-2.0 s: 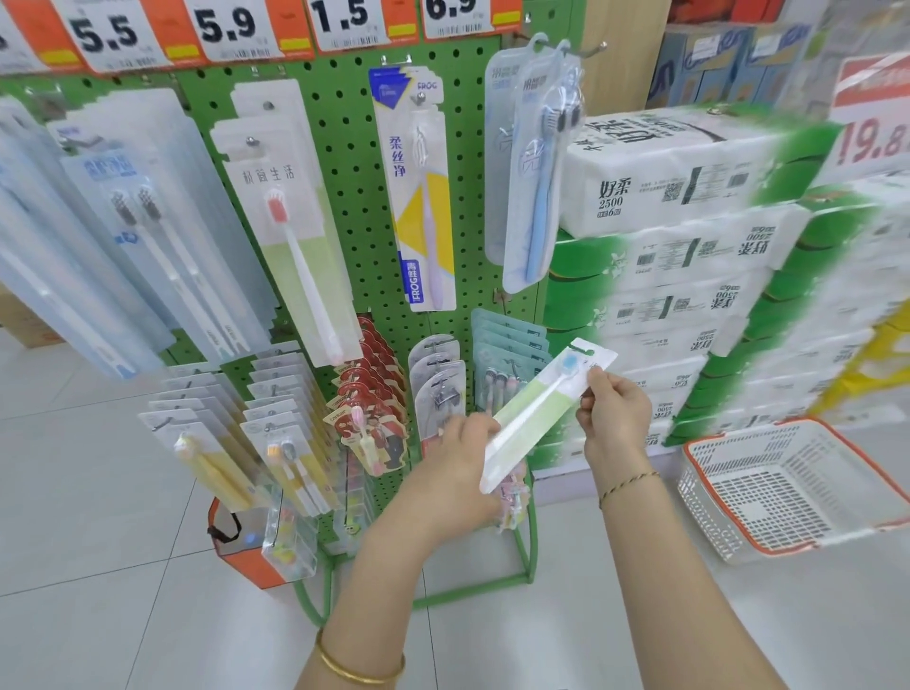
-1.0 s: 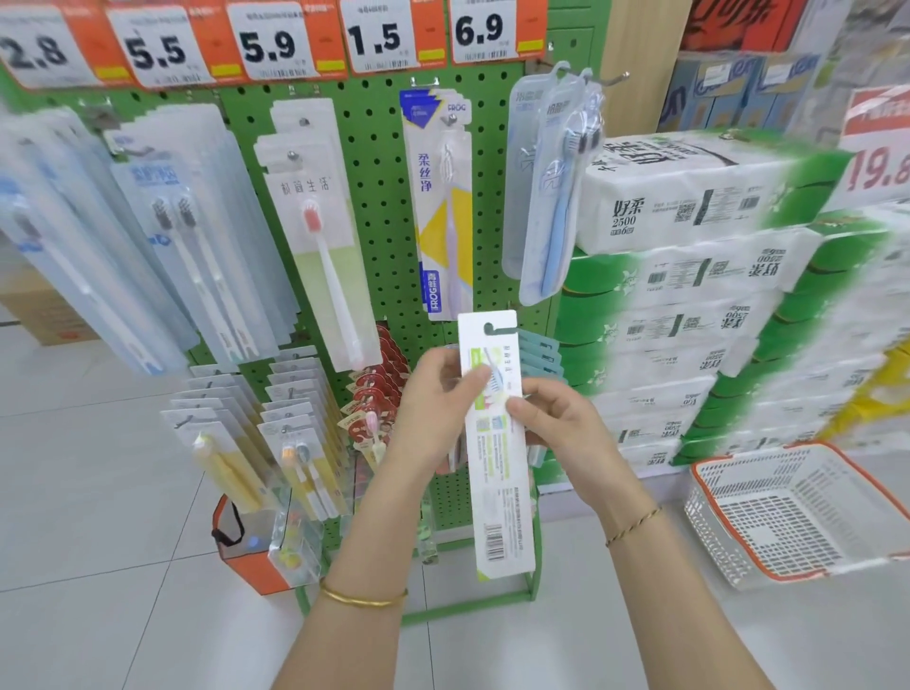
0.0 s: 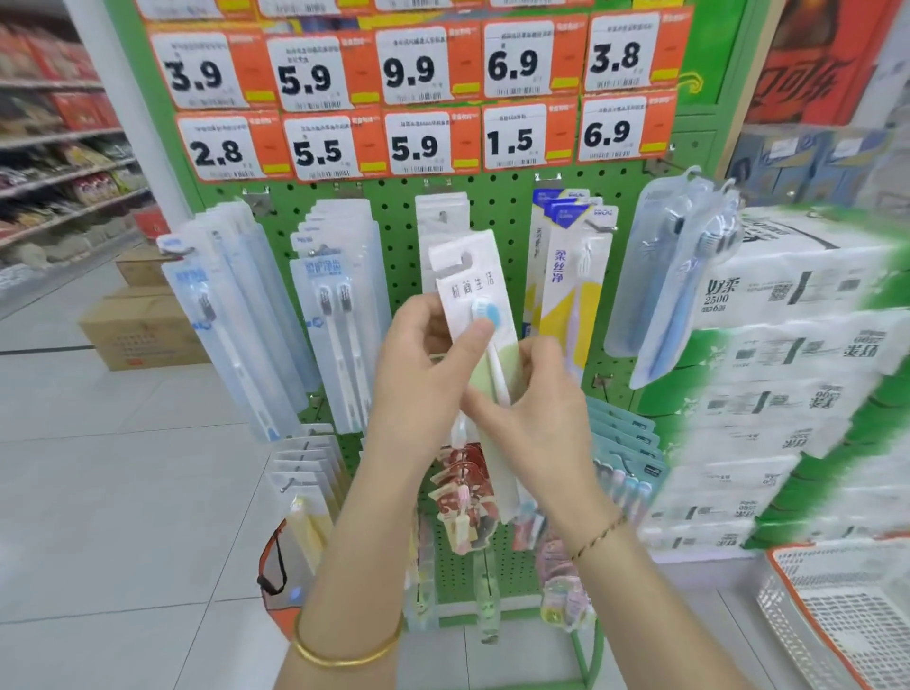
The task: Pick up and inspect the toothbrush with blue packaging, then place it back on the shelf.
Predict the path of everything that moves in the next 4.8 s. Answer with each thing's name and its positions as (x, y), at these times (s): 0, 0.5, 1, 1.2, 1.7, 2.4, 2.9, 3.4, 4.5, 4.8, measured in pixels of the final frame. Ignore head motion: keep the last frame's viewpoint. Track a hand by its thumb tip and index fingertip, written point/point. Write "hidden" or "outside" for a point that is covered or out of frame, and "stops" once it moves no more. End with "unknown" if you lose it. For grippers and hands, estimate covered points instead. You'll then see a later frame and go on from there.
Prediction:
blue-bristle toothbrush in white-green pack: (491, 367) (470, 363) (454, 341) stops
yellow-bristle toothbrush in white-green pack: hidden hidden hidden hidden (483, 286) (556, 408) (623, 560) (601, 551) (703, 518) (696, 523)
left hand: (487, 317)/(479, 301) (461, 305)/(446, 290) (454, 297)/(445, 291) (457, 303)/(444, 286) (447, 303)/(403, 253) (536, 362)/(522, 327) (605, 453)/(634, 490) (592, 459)/(581, 442) (693, 628)/(673, 523) (660, 583)/(673, 526)
right hand: (452, 381)/(508, 370) (428, 373)/(491, 368) (505, 191)/(480, 197) (479, 192)/(462, 200) (495, 194)/(479, 201) (599, 299)/(589, 307) (661, 445)/(661, 444) (613, 505)/(619, 539) (730, 493)/(727, 525) (745, 490)/(714, 500)

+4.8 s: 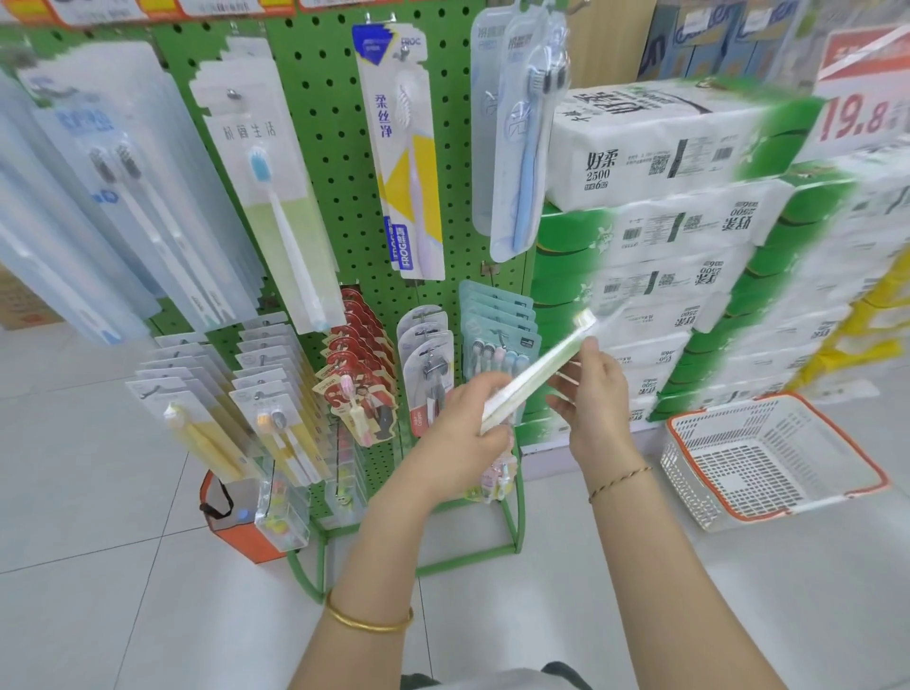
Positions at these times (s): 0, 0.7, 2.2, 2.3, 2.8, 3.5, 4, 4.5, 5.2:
yellow-bristle toothbrush in white-green pack: (540, 373) (486, 388) (301, 238) (299, 234) (281, 219) stops
blue-bristle toothbrush in white-green pack: hidden hidden hidden hidden hidden hidden (311, 153) (379, 226) (468, 397)
left hand: (504, 426)/(518, 376) (479, 331)/(483, 325) (267, 162)/(243, 138) (277, 168)/(240, 139) (275, 171)/(249, 140) (262, 177)/(223, 139) (228, 151)/(148, 85) (325, 162)/(291, 109) (453, 272)/(451, 289)
right hand: (585, 338)/(562, 353) (503, 366)/(491, 364) (236, 234)/(322, 244) (237, 235)/(319, 241) outside (288, 29)/(273, 32) (322, 31)/(289, 19) (395, 72)/(404, 105) (486, 338)/(491, 357)

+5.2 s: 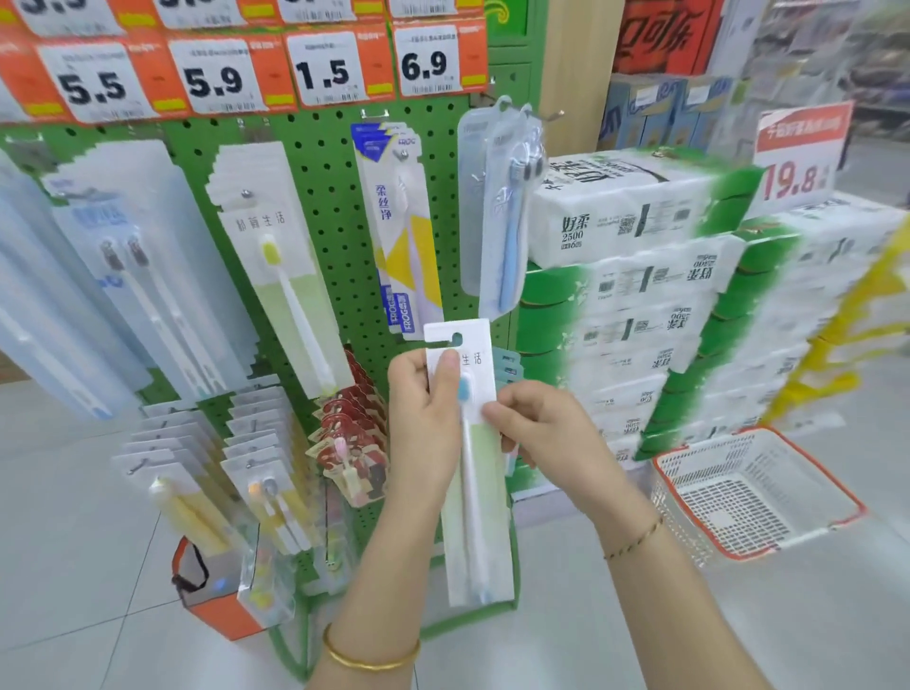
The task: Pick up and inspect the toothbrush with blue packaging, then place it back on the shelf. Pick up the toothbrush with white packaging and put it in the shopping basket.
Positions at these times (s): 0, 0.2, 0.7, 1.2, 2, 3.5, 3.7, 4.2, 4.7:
blue-bristle toothbrush in white-green pack: (471, 464) (481, 462) (508, 440) (537, 418) (503, 418) (304, 309) (301, 298) (298, 287) (294, 279)
left hand: (453, 344)/(449, 359) (476, 356)/(465, 352) (531, 434)/(515, 388) (542, 520)/(513, 427) (503, 420)/(497, 408) (263, 290)/(240, 257) (260, 296)/(238, 252) (254, 289)/(223, 236) (260, 282)/(257, 242)
right hand: (484, 404)/(491, 424) (496, 398)/(500, 425) (540, 381)/(537, 402) (573, 379)/(568, 400) (522, 399)/(513, 397) (261, 306)/(322, 310) (257, 300)/(316, 301) (255, 291)/(316, 289) (280, 298)/(328, 294)

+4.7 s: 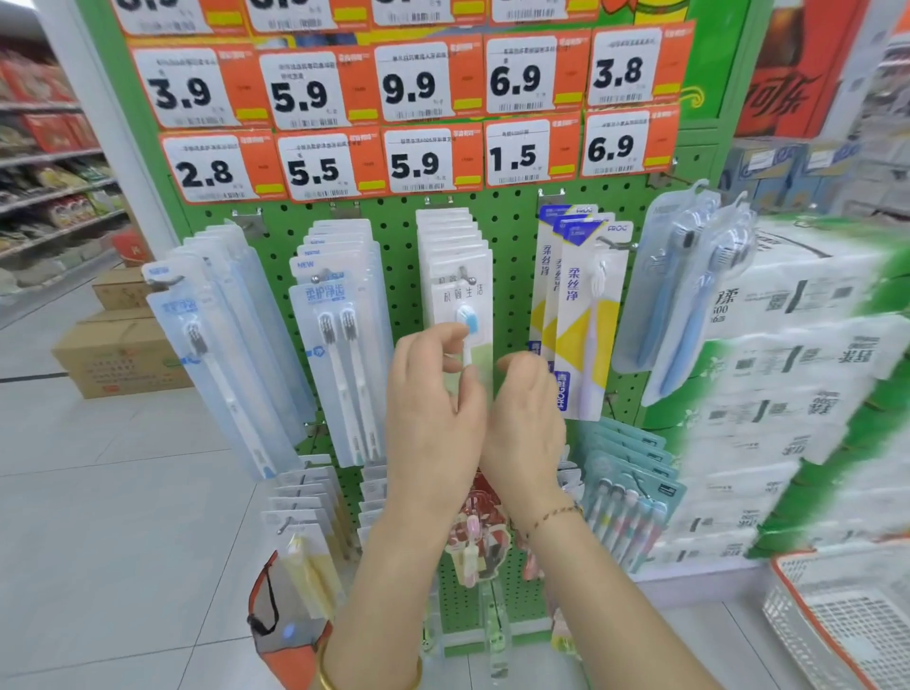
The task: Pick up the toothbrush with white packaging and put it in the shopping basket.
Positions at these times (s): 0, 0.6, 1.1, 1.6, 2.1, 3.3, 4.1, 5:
FROG toothbrush in white-yellow pack: (587, 323) (580, 321) (599, 334) (646, 384) (728, 535) (754, 676) outside outside
left hand: (464, 367)/(468, 326) (538, 385)/(552, 354) (542, 381)/(556, 354) (614, 387)/(615, 365) (742, 615)/(730, 539) (706, 565)/(696, 556) outside outside
right hand: (472, 381)/(501, 372) (601, 329)/(600, 321) (618, 337)/(604, 341) (666, 387)/(665, 386) (758, 552)/(738, 554) (751, 618)/(744, 626) outside outside

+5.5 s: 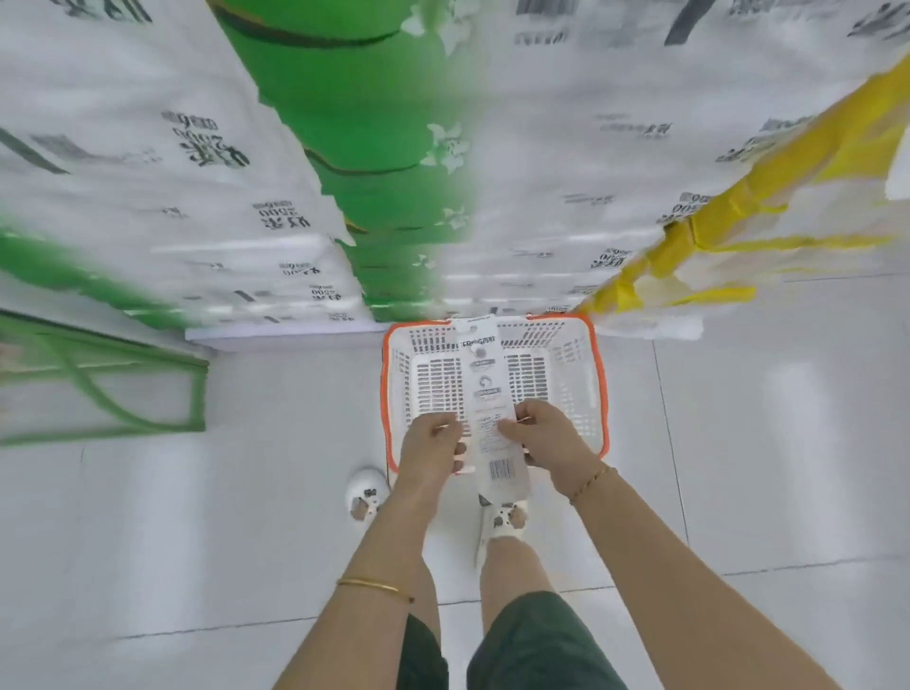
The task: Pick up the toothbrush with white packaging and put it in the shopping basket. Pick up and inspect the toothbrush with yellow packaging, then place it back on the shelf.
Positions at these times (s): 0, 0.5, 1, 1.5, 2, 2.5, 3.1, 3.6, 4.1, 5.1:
FROG toothbrush in white-yellow pack: (491, 410) (460, 407) (436, 401) (383, 448) hidden hidden hidden hidden hidden hidden
left hand: (454, 429)/(466, 427) (419, 438)/(425, 425) (403, 430)/(408, 414) (352, 535)/(358, 525) outside outside unknown
right hand: (499, 424)/(506, 425) (468, 414)/(470, 416) (454, 412)/(449, 420) (401, 476)/(394, 481) outside outside unknown

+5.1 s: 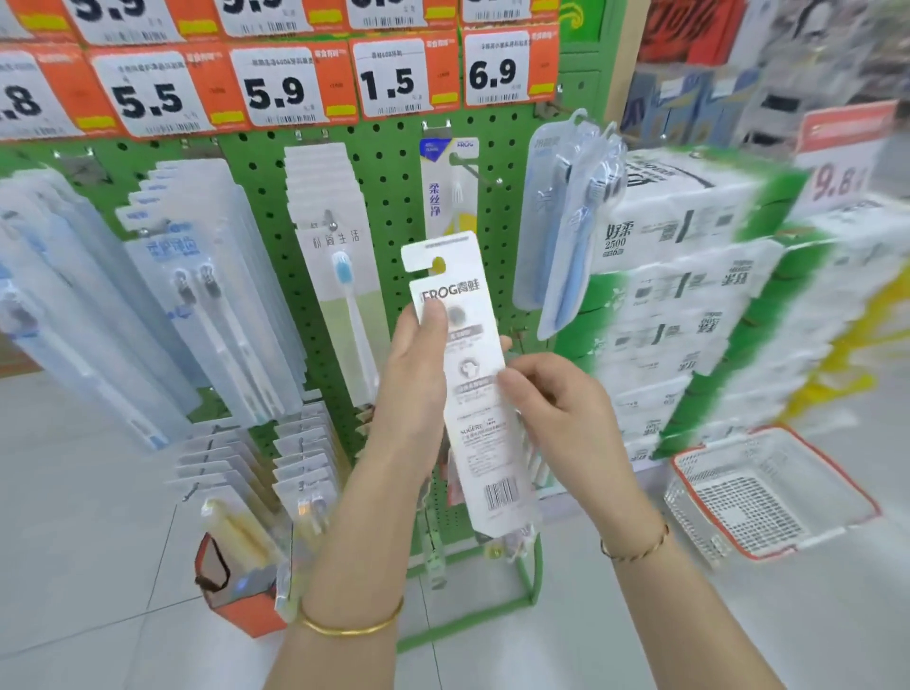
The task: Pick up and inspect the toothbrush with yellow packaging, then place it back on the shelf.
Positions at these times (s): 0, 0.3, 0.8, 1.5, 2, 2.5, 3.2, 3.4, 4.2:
FROG toothbrush in white-yellow pack: (471, 387) (503, 406) (559, 383) (560, 354) (566, 350) (515, 312) (475, 274) (489, 273) (476, 264)
left hand: (440, 293)/(469, 290) (488, 295)/(504, 309) (560, 486)/(552, 418) (596, 478)/(541, 359) (576, 420)/(591, 408) (499, 308)/(503, 324) (462, 288)/(482, 278) (474, 291)/(491, 274) (417, 191)/(415, 121)
right hand: (501, 369)/(493, 382) (525, 381)/(525, 412) (584, 363)/(574, 386) (579, 352)/(566, 367) (559, 341)/(572, 330) (502, 309)/(528, 294) (475, 284)/(488, 262) (493, 283)/(503, 262) (475, 265)/(486, 253)

